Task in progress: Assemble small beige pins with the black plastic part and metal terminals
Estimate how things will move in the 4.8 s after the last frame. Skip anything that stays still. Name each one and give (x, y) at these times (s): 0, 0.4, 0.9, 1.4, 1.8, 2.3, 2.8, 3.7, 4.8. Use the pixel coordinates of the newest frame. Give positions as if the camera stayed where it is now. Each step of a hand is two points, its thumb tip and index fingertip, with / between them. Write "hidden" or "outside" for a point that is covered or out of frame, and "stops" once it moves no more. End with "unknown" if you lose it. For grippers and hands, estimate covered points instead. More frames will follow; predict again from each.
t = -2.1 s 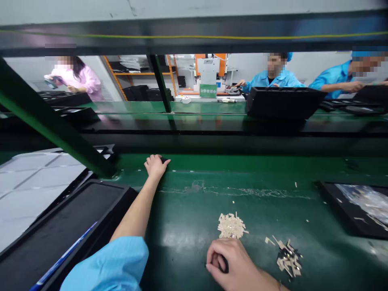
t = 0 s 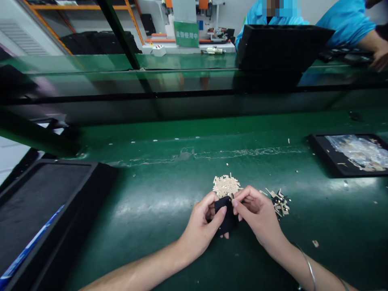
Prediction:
black plastic plate with cutouts: (226, 215) (224, 215) (223, 215) (224, 216) (224, 216) (224, 216) (225, 215) (224, 215) (227, 205)
left hand: (228, 207)/(223, 214) (228, 207)/(220, 213) (228, 206)/(221, 212) (229, 207)/(222, 212) (229, 207)/(222, 212) (228, 208)/(222, 213) (226, 206)/(223, 210) (229, 208)/(222, 211) (234, 218)/(228, 186)
right hand: (231, 200)/(237, 205) (231, 200)/(234, 205) (230, 200)/(234, 204) (230, 199)/(234, 204) (230, 199)/(234, 204) (230, 199)/(234, 204) (234, 196)/(235, 204) (229, 200)/(233, 202) (230, 208)/(236, 209)

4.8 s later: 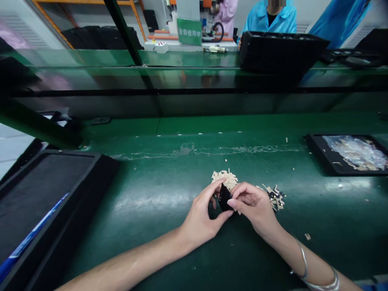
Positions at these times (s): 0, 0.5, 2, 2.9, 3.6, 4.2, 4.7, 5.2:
black plastic plate with cutouts: (225, 198) (221, 197) (217, 207) (220, 199) (219, 201) stops
left hand: (231, 211)/(227, 181) (225, 206)/(227, 180) (219, 205)/(234, 193) (230, 209)/(224, 177) (226, 208)/(226, 182) stops
right hand: (228, 200)/(234, 201) (228, 205)/(232, 202) (227, 212)/(231, 208) (222, 208)/(231, 201) (235, 190)/(238, 205) (234, 187)/(238, 200) (232, 189)/(237, 197) (234, 190)/(235, 194)

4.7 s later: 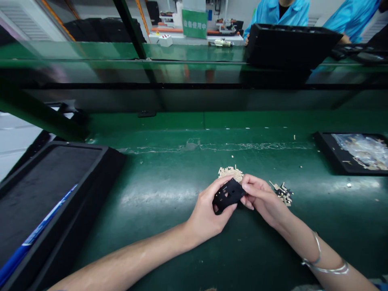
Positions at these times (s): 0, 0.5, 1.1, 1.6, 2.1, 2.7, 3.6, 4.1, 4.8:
black plastic plate with cutouts: (228, 196) (231, 198) (230, 197) (236, 192) (237, 115) (254, 117) stops
small black and gold terminal strip: hidden hidden hidden hidden hidden hidden (266, 182) (243, 186) (231, 190)
left hand: (234, 205)/(235, 179) (234, 207)/(236, 180) (230, 192)/(238, 174) (232, 193)/(235, 172) (231, 192)/(236, 176) (234, 194)/(242, 192) (234, 194)/(239, 195) (233, 192)/(233, 185) (232, 191)/(233, 201)
right hand: (241, 185)/(245, 193) (243, 186)/(243, 190) (236, 187)/(237, 185) (243, 187)/(245, 188) (245, 111)/(247, 116) (272, 177)/(270, 175) (271, 183)/(271, 183) (246, 185)/(245, 188) (237, 191)/(233, 192)

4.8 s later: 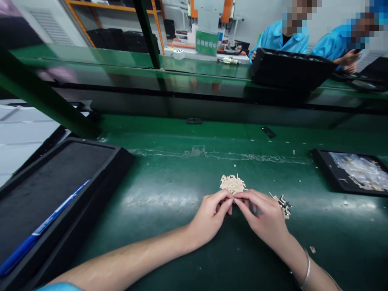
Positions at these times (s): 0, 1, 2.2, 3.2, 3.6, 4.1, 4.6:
left hand: (234, 199)/(234, 209) (233, 195)/(236, 201) (232, 196)/(230, 208) (231, 195)/(224, 208) (228, 193)/(224, 206) (232, 195)/(231, 205) (234, 198)/(225, 211)
right hand: (238, 199)/(235, 200) (247, 192)/(242, 191) (249, 190)/(246, 189) (237, 209)/(232, 210) (239, 207)/(238, 209) (243, 192)/(241, 194) (239, 204)/(234, 205)

